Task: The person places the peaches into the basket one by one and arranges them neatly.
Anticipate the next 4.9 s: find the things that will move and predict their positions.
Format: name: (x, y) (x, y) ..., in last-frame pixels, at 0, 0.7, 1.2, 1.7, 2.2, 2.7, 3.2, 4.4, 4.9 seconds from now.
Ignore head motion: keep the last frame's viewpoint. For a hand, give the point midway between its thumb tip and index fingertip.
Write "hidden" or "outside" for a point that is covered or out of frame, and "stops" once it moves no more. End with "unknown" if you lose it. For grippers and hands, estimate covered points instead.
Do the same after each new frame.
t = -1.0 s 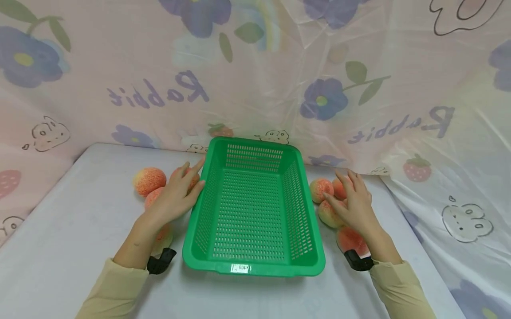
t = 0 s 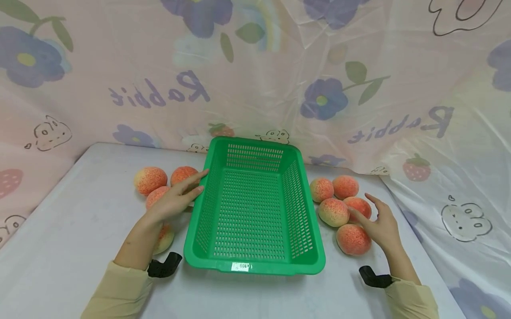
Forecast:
orange-red peach: (358, 208) (358, 208) (357, 210) (362, 208) (369, 194) (358, 176) (336, 162) (280, 151) (263, 153)
right hand: (362, 202) (367, 207) (366, 207) (374, 205) (380, 191) (367, 172) (343, 157) (285, 143) (266, 146)

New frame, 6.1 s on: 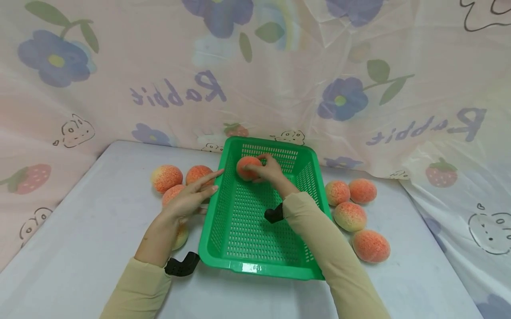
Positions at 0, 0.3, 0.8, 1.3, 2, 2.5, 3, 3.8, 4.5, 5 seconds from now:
right hand: (253, 162) (250, 163) (252, 161) (258, 151) (284, 149) (318, 150) (341, 155) (376, 162) (383, 169) (369, 181)

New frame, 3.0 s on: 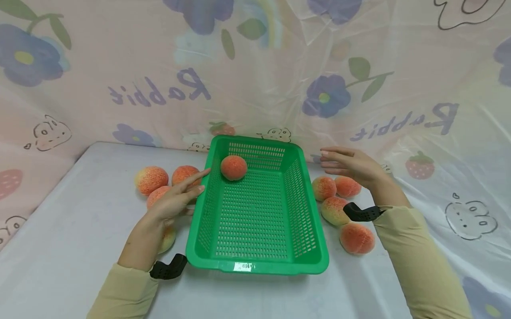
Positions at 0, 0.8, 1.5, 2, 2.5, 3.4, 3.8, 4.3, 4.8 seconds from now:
pink-orange peach: (347, 186) (347, 186) (347, 186) (346, 186) (347, 186) (348, 175) (339, 168) (328, 162) (312, 155)
right hand: (326, 152) (360, 157) (367, 164) (354, 176) (353, 177) (355, 166) (346, 158) (333, 152) (316, 144)

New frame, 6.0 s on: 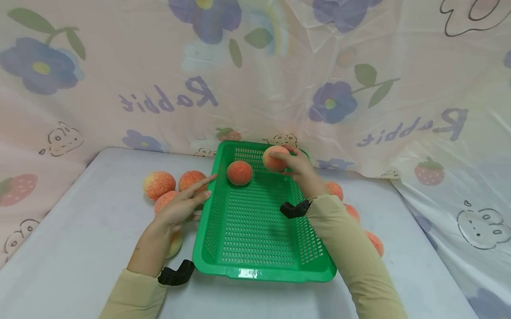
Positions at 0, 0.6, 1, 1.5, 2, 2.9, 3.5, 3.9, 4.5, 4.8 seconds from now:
pink-orange peach: (276, 159) (270, 169) (266, 176) stops
right hand: (280, 148) (274, 158) (268, 166) (271, 165) (282, 157) (320, 154) (340, 164) (341, 170) (337, 179) (335, 183)

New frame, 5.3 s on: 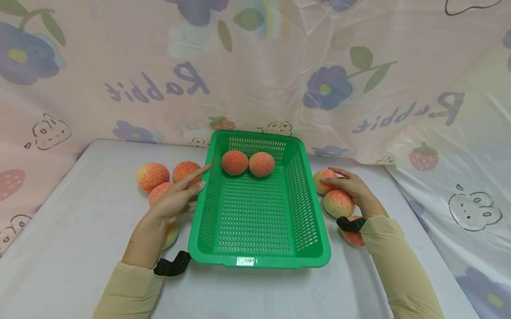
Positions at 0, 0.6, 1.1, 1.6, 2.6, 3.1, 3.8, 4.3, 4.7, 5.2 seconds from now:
yellow-red peach: (326, 182) (330, 174) (328, 161) (321, 153) (277, 151) (263, 156) (247, 169) (237, 181) (234, 183) (231, 184)
right hand: (329, 173) (335, 166) (333, 153) (325, 145) (280, 143) (265, 147) (246, 163) (235, 174) stops

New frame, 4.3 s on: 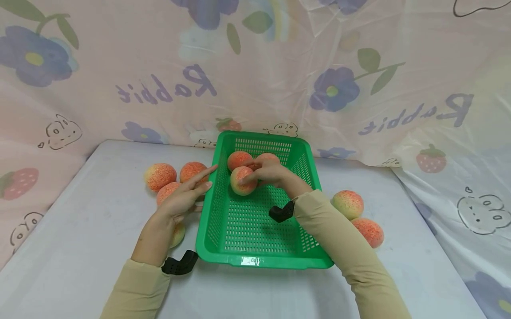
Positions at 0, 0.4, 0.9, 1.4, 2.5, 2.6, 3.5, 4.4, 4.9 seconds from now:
right hand: (242, 174) (238, 177) (242, 175) (258, 164) (314, 161) (319, 162) (349, 175) (363, 181) (358, 184)

